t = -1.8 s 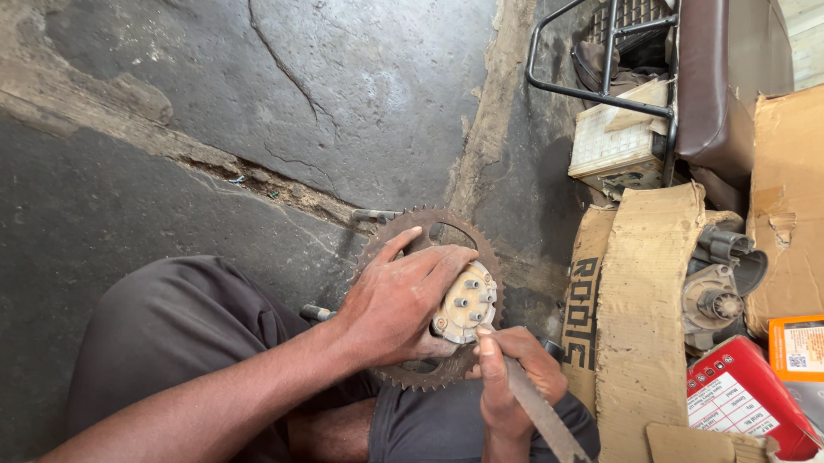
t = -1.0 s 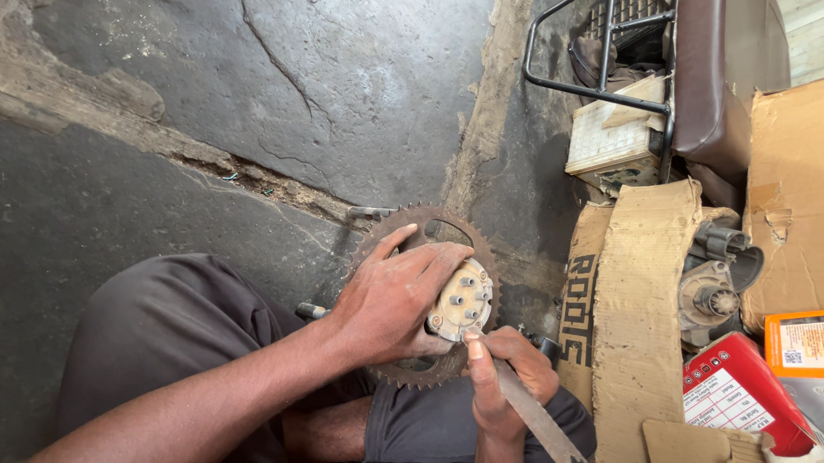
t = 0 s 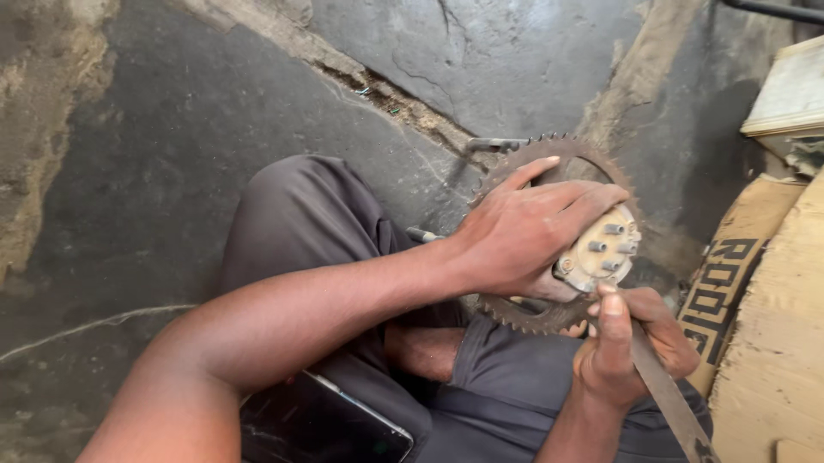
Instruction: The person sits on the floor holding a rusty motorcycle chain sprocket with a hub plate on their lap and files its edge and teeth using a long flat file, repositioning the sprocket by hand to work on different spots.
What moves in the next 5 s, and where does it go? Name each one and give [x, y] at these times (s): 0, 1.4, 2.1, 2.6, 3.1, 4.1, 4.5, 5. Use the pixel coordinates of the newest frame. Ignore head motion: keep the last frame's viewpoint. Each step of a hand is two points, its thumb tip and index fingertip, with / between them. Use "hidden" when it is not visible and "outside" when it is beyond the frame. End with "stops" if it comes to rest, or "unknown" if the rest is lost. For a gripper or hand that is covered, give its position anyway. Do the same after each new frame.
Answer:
round metal hub plate with four studs: [597, 247] [581, 255] [592, 250] [596, 252] [595, 249] [587, 251] stops
long flat metal file: [664, 390] [606, 373] [616, 382] [607, 373] [660, 388] [610, 377] [665, 396] [690, 413]
left hand: [575, 297]/[621, 191] [553, 304]/[604, 195] [576, 301]/[614, 190] [577, 284]/[617, 192] [571, 295]/[615, 188] [564, 303]/[610, 190] [520, 325]/[552, 181] [390, 441]/[345, 363]
right hand: [615, 301]/[604, 300] [579, 325]/[589, 318] [591, 311]/[606, 304] [597, 304]/[614, 300] [627, 321]/[658, 307] [598, 326]/[623, 311] [650, 332]/[672, 318] [666, 330]/[669, 317]

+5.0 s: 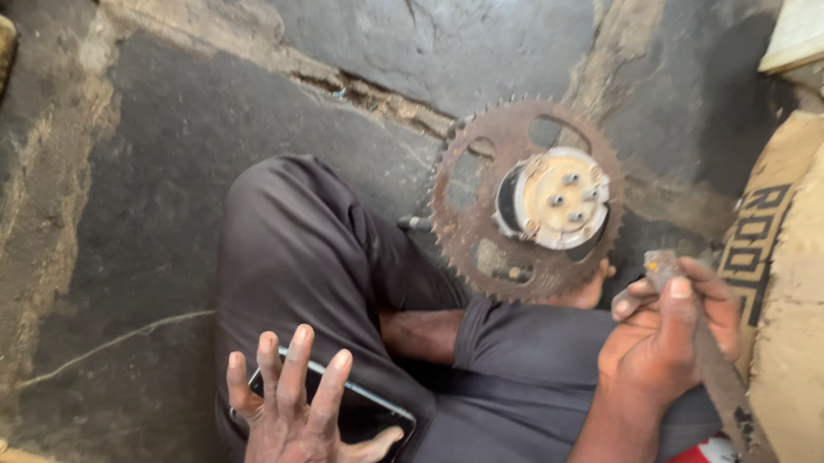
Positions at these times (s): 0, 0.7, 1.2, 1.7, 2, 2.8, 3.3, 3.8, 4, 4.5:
long flat metal file: [717, 373] [718, 388] [709, 382] [697, 372] [691, 373] [686, 368] [720, 397] [679, 381] [664, 375] [668, 366]
left hand: [401, 424]/[342, 347] [329, 404]/[250, 320] [317, 388]/[221, 289] [455, 330]/[445, 167] [548, 284]/[629, 105] [548, 268]/[623, 128] [535, 266]/[614, 124] [534, 270]/[594, 143] [538, 270]/[591, 149] [541, 268]/[588, 149]
right hand: [680, 286]/[683, 273] [672, 284]/[677, 271] [654, 276]/[661, 258] [641, 264]/[646, 248] [633, 267]/[639, 251] [638, 269]/[645, 253] [632, 289]/[610, 277] [628, 286]/[654, 269] [618, 282]/[633, 264] [627, 273]/[634, 258]

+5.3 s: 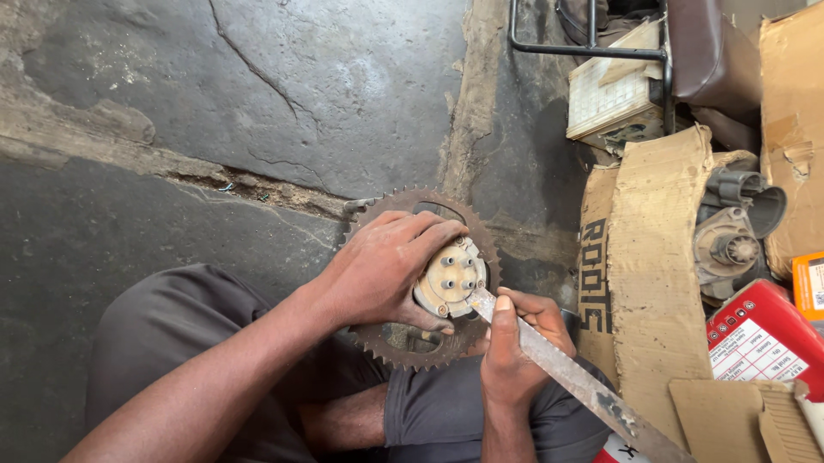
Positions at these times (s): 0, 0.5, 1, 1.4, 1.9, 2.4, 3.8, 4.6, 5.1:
long flat metal file: [575, 379] [559, 377] [552, 379] [561, 377] [554, 382] [533, 383] [566, 372] [530, 375] [531, 379]
left hand: [444, 333]/[462, 227] [451, 332]/[465, 225] [452, 331]/[468, 223] [454, 329]/[471, 222] [456, 329]/[473, 223] [456, 327]/[472, 221] [444, 334]/[461, 228] [452, 326]/[456, 222] [457, 322]/[456, 220]
right hand: [504, 303]/[504, 294] [510, 305]/[513, 297] [516, 307]/[526, 296] [517, 301]/[525, 291] [512, 298]/[522, 288] [498, 306]/[508, 294] [531, 323]/[544, 312] [496, 316]/[499, 298] [491, 311]/[492, 298]

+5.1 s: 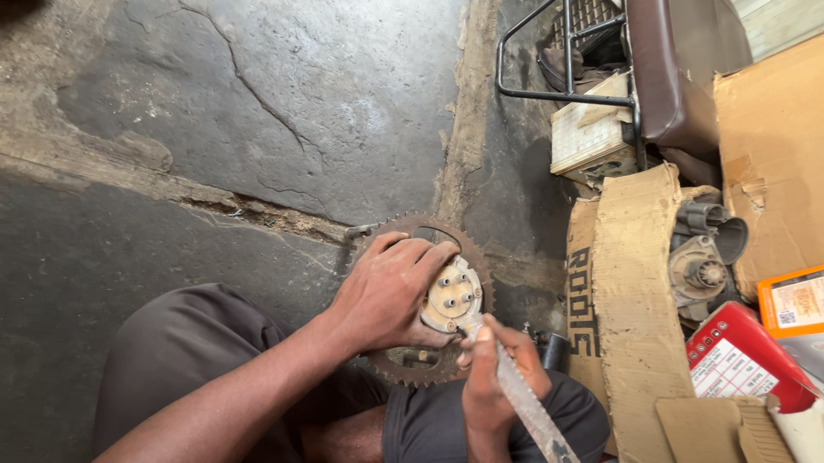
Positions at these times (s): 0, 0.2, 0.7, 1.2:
long flat metal file: [524, 400] [532, 399] [522, 404] [543, 392]

